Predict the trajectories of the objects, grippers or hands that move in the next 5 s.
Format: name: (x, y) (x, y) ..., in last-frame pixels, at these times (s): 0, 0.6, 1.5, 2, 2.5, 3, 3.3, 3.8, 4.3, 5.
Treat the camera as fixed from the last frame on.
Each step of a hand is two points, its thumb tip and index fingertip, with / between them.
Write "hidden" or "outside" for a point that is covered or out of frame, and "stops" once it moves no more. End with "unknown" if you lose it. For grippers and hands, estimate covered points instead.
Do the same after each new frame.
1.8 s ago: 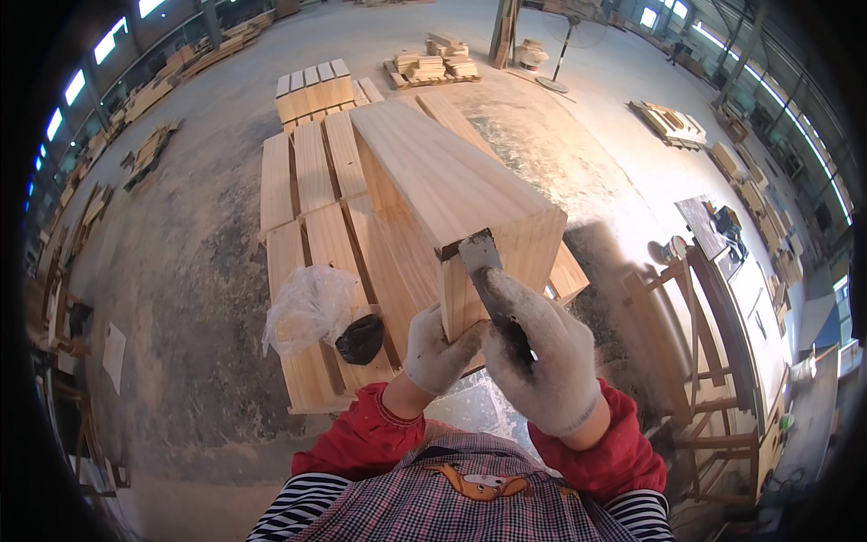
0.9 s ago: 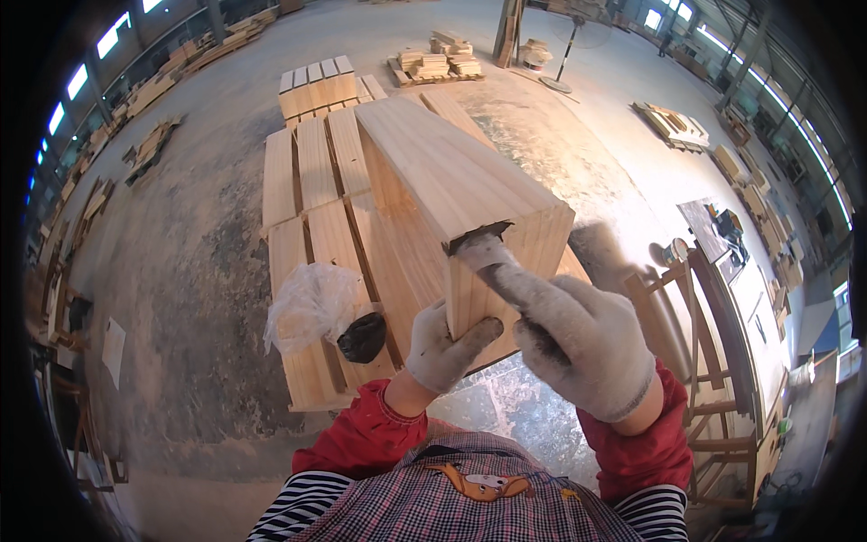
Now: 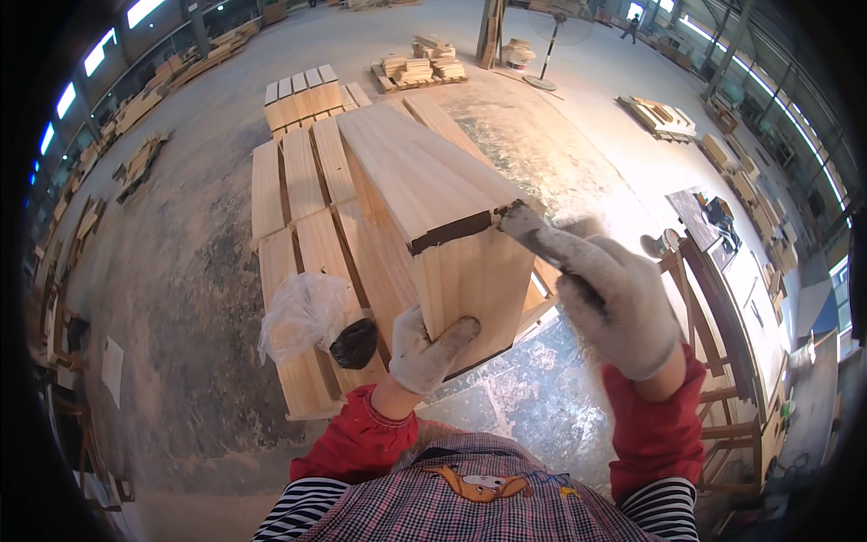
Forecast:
putty knife with wooden handle: (553, 251) (499, 266) (564, 235) (570, 254) (522, 286) (496, 292) (455, 310) (439, 322) (428, 329) (514, 273)
left hand: (471, 324)/(474, 305) (462, 329)/(467, 307) (458, 329)/(458, 309) (457, 331)/(459, 307) (455, 335)/(459, 315) (457, 335)/(460, 321) (456, 336)/(459, 324) (461, 345)/(460, 324) (457, 342)/(454, 326) (463, 336)/(464, 321)
right hand: (571, 274)/(548, 230) (542, 298)/(506, 253) (567, 264)/(552, 222) (587, 286)/(565, 243) (528, 327)/(521, 264) (498, 335)/(495, 268) (473, 354)/(456, 296) (451, 364)/(435, 305) (441, 376)/(424, 308) (553, 305)/(516, 261)

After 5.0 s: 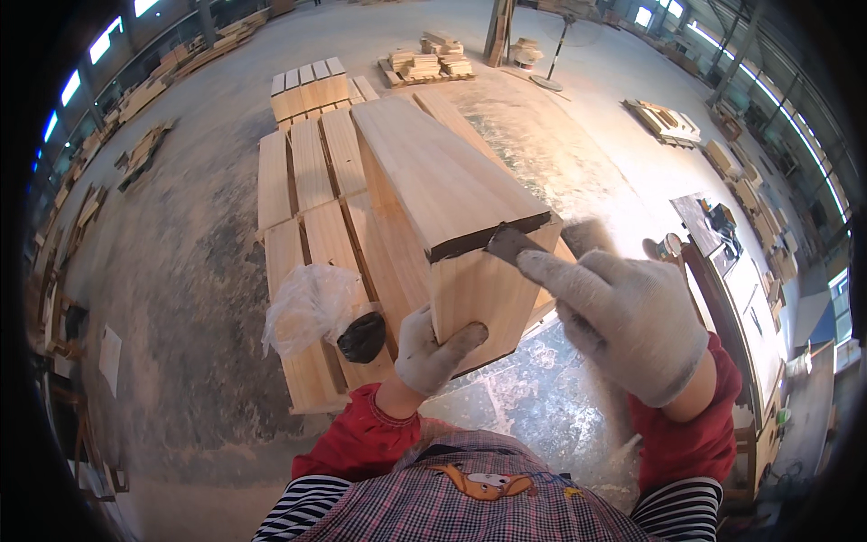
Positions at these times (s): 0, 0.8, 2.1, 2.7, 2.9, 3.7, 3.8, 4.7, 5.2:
light wooden box frame: (451, 209) (453, 212) (451, 214) (453, 221) (459, 236) (460, 264) (454, 262) (542, 334) (527, 322)
putty knife with wooden handle: (539, 268) (472, 308) (594, 270) (610, 267) (625, 289) (569, 382) (564, 380) hidden hidden
left hand: (479, 331)/(479, 316) (474, 335)/(475, 319) (473, 328)/(478, 317) (475, 328)/(475, 314) (480, 336)/(480, 322) (396, 266)/(431, 252) (379, 209)/(421, 206) (632, 438)/(639, 410) (632, 424)/(635, 406)
right hand: (575, 301)/(543, 257) (476, 360)/(471, 289) (615, 295)/(595, 252) (625, 285)/(608, 241) (624, 312)/(621, 268) (567, 382)/(559, 366) (559, 384)/(554, 370) (607, 430)/(610, 418) (608, 429)/(611, 419)

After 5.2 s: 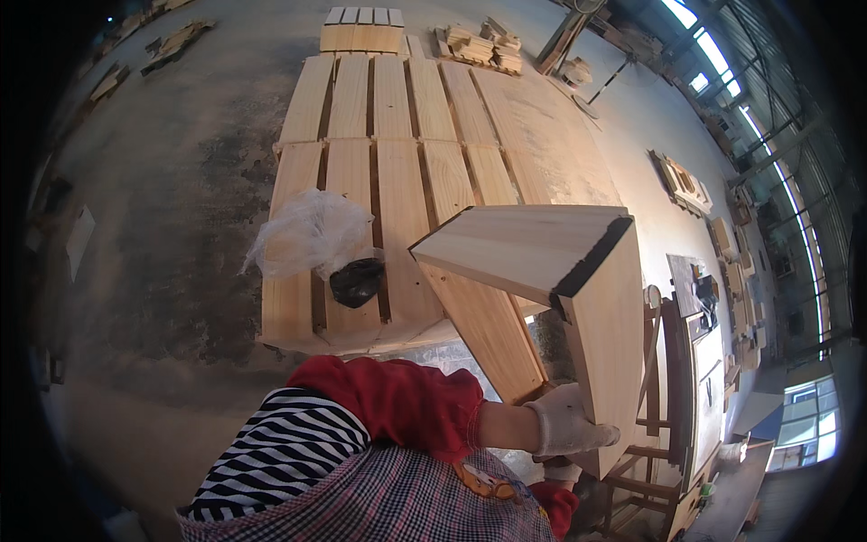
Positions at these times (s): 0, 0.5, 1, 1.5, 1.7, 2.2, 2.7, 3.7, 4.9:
light wooden box frame: (535, 312) (343, 428) (184, 497) (125, 483) (137, 477) (121, 415) (116, 248) (169, 99) (261, 15)
putty knife with wooden handle: hidden (547, 334) (380, 426) (221, 424) (197, 388) (129, 243) (162, 147) (240, 49) (303, 4)
left hand: (610, 435)/(613, 420) (374, 494)/(374, 487) (173, 508)/(170, 495) (117, 495)/(119, 494) (127, 491)/(127, 491) (129, 393)/(130, 399) (105, 248)/(106, 258) (178, 91)/(175, 101) (270, 8)/(264, 14)
right hand: (564, 442)/(568, 433) (527, 366)/(528, 357) (369, 429)/(367, 421) (207, 414)/(207, 409) (185, 379)/(186, 378) (123, 245)/(124, 246) (161, 139)/(162, 140) (238, 48)/(239, 49) (302, 3)/(301, 4)

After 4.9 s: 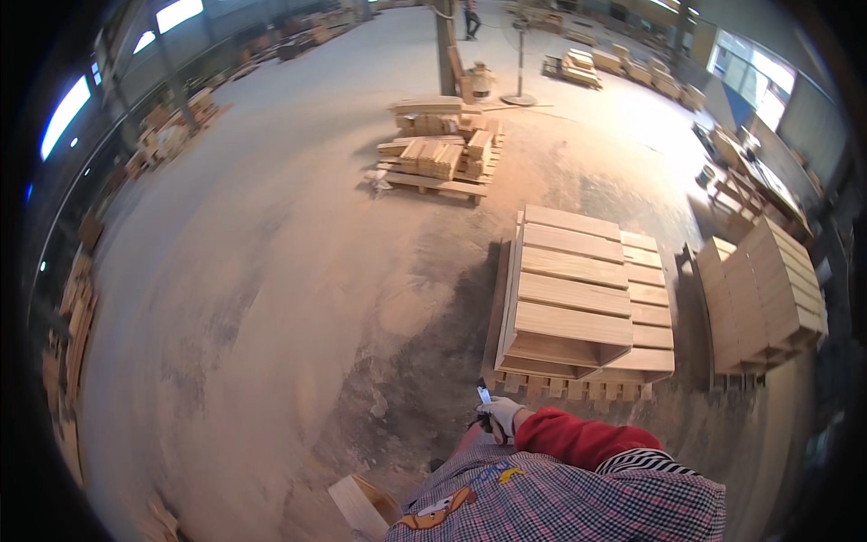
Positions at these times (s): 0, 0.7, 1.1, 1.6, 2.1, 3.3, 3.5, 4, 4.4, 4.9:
light wooden box frame: (366, 512) (327, 332) (369, 251) (452, 194) (546, 215) (562, 240) (562, 243) (563, 241) (564, 246) (567, 238)
putty knife with wooden handle: (489, 406) (459, 282) (480, 266) (504, 268) (473, 278) (481, 250) (484, 248) (493, 248) (510, 242) (523, 234)
left hand: (340, 490)/(347, 501) (309, 312)/(307, 331) (361, 229)/(352, 242) (458, 173)/(451, 182) (556, 190)/(549, 197) (576, 214)/(568, 222) (577, 217)/(570, 225) (568, 212)/(562, 222) (508, 197)/(499, 206) (543, 208)/(542, 212)
right hand: (478, 411)/(477, 413) (450, 276)/(449, 277) (477, 259)/(478, 260) (505, 262)/(506, 263) (482, 277)/(483, 281) (483, 248)/(483, 253) (485, 246)/(485, 250) (494, 245)/(494, 249) (509, 240)/(509, 244) (519, 231)/(520, 235)

